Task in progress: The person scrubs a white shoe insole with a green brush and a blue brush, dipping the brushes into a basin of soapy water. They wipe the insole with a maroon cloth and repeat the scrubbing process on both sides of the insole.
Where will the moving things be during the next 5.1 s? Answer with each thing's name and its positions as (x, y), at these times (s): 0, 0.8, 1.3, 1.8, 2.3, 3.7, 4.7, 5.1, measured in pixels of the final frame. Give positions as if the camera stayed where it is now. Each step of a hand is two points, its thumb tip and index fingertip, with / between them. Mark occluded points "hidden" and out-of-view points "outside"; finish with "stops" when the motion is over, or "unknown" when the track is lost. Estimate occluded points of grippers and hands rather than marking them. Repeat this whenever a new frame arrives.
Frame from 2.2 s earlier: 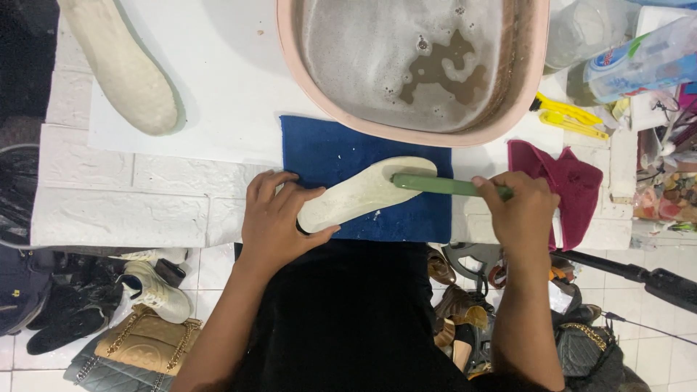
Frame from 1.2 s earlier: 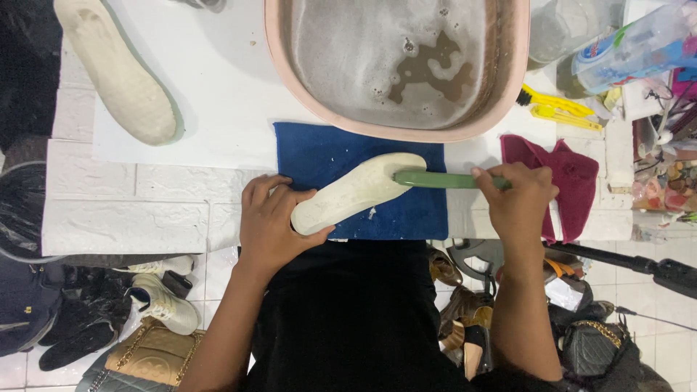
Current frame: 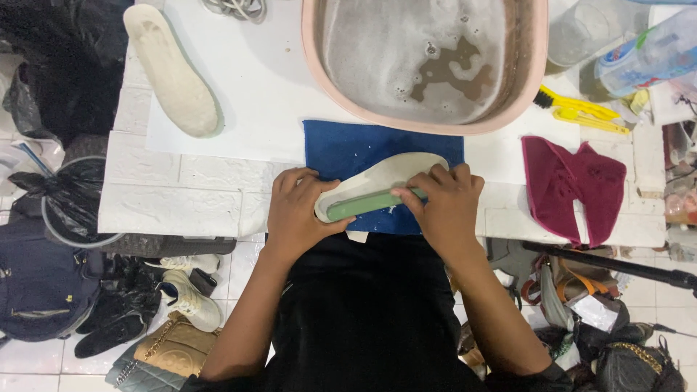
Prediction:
green brush: (376, 201) (404, 201) (386, 201) (461, 170) (419, 188) (452, 189) (361, 200) (390, 191)
right hand: (399, 193)/(416, 192) (424, 193)/(440, 195) (414, 184)/(429, 191) (475, 165)/(492, 175) (439, 185)/(456, 193) (471, 182)/(484, 192) (371, 206)/(385, 191) (409, 196)/(415, 190)

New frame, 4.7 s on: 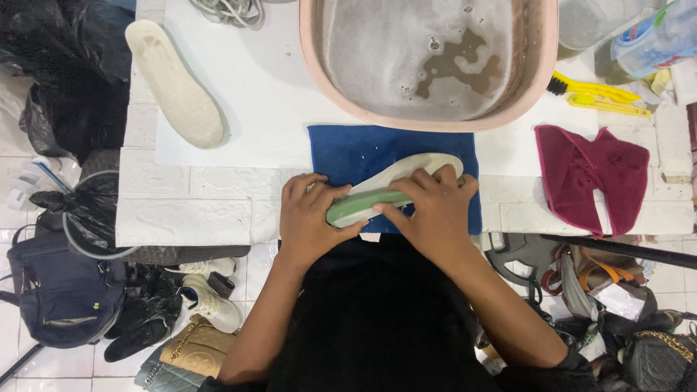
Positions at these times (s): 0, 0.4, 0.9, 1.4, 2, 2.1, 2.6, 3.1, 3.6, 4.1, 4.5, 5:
green brush: (374, 201) (403, 190) (433, 187) (499, 167) (495, 177) (459, 192) (451, 170) (484, 169) (421, 198) (501, 171) (471, 182) (439, 182)
right hand: (383, 206)/(397, 191) (422, 194)/(429, 188) (454, 187)/(467, 184) (504, 180)/(515, 181) (504, 185)/(515, 183) (474, 194)/(485, 194) (470, 173)/(481, 174) (492, 174)/(504, 178) (454, 189)/(464, 192) (506, 183)/(516, 183) (484, 182)/(494, 185) (457, 185)/(467, 187)

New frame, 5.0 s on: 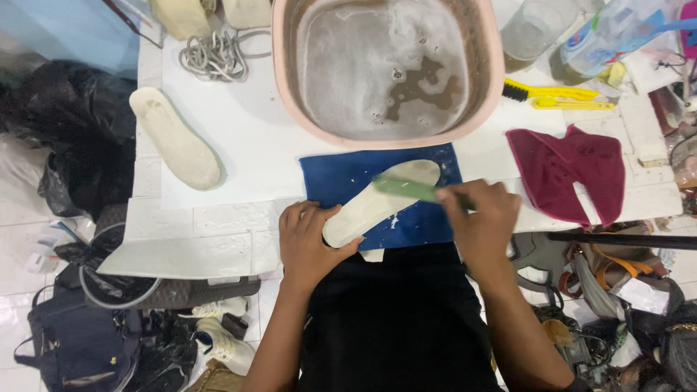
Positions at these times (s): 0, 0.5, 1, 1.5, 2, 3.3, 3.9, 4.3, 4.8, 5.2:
white shoe insole: (380, 201) (380, 197) (373, 207) (368, 220) (395, 183) stops
green brush: (420, 192) (381, 222) (472, 183) (467, 176) (463, 84) (473, 52) outside (687, 5) (616, 35) (616, 35)
maroon cloth: (567, 172) (567, 172) (567, 172) (567, 172) (567, 172) (567, 172) (567, 172) (567, 172) (571, 167) (592, 192)
left hand: (358, 237)/(338, 206) (358, 237)/(339, 205) (350, 242)/(329, 207) (350, 252)/(327, 218) (373, 224)/(349, 188) (368, 221)/(346, 188) (376, 220)/(351, 190) (375, 218)/(350, 189) (365, 222)/(349, 190) (362, 225)/(347, 189)
right hand: (438, 192)/(447, 193) (409, 212)/(415, 208) (478, 188)/(478, 188) (474, 193)/(471, 173) (486, 82)/(477, 73) (502, 69)/(501, 48) outside outside (547, 185)/(554, 178) (613, 179)/(597, 179)

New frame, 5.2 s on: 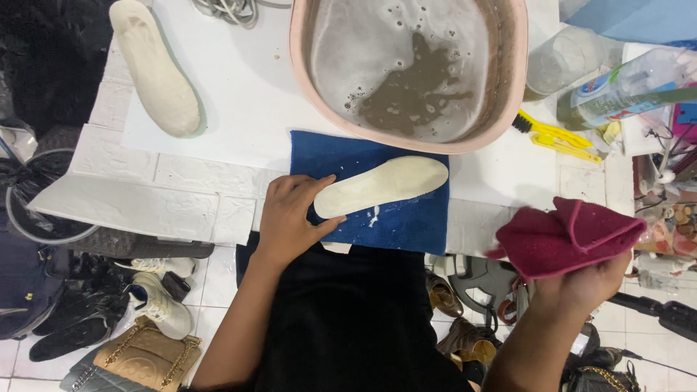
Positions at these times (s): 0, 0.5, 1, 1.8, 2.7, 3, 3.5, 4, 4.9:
white shoe insole: (381, 185) (386, 173) (391, 174) (391, 173) (393, 170) (368, 193) (385, 183) (382, 187) (381, 188)
maroon cloth: (566, 240) (378, 208) (382, 205) (382, 203) (391, 199) (402, 181) (462, 174) (434, 199) (482, 228)
left hand: (339, 218)/(333, 177) (336, 215)/(332, 192) (340, 222)/(337, 183) (340, 216)/(335, 186) (345, 218)/(340, 184) stops
right hand: (591, 233)/(576, 229) (324, 227)/(327, 220) (329, 219)/(338, 197) (331, 212)/(338, 204) (348, 206)/(349, 194) (393, 181)/(389, 173) (464, 178)/(462, 172) (414, 170)/(421, 169) (526, 210)/(516, 216)

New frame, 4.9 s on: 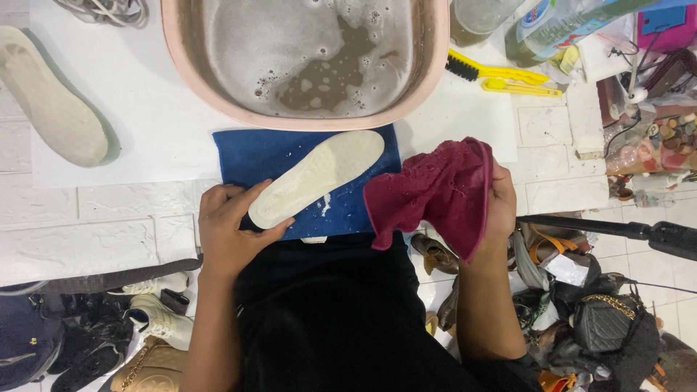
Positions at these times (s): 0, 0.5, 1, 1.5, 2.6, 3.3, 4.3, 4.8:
white shoe insole: (317, 176) (323, 173) (315, 178) (304, 191) (329, 228) (103, 151) (152, 27) (152, 27)
white shoe insole: (47, 98) (47, 98) (47, 98) (47, 98) (47, 98) (47, 98) (26, 101) (60, 127)
maroon cloth: (433, 196) (396, 174) (375, 161) (420, 154) (411, 143) (412, 155) stops
left hand: (286, 219)/(267, 180) (291, 217)/(271, 179) (289, 216)/(270, 179) (255, 241)/(225, 202) (268, 274)/(233, 237) (97, 226)/(97, 210) (88, 154)/(52, 151) (21, 229)/(47, 218)
right hand: (472, 169)/(463, 177) (362, 201)/(363, 196) (358, 173)/(366, 168) (430, 156)/(444, 157) (409, 179)/(384, 175) (399, 164)/(405, 152) (400, 164)/(403, 162) (406, 164)/(407, 165)

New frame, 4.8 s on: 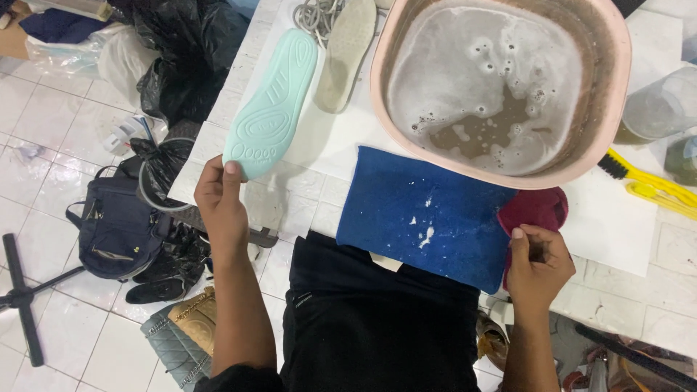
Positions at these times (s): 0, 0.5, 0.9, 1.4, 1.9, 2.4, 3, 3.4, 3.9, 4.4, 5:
white shoe insole: (272, 105) (355, 223) (450, 216) (449, 219) (452, 215) (452, 214) (450, 215) (452, 214) (359, 208) (414, 222) (437, 207)
maroon cloth: (531, 220) (537, 216) (560, 243) (559, 250) (582, 248) stops
left hand: (231, 163)/(241, 162) (286, 272)/(289, 250) (385, 205)/(405, 208) (400, 215)/(411, 169) (409, 223)/(407, 179) (410, 224)/(407, 179) (409, 223)/(407, 179) (408, 224)/(409, 176) (350, 244)/(318, 210) (386, 242)/(386, 220) (397, 227)/(398, 174)
right hand: (521, 229)/(522, 230) (523, 226)/(539, 220) (601, 253)/(601, 252) (606, 257)/(603, 258) outside outside outside outside outside unknown

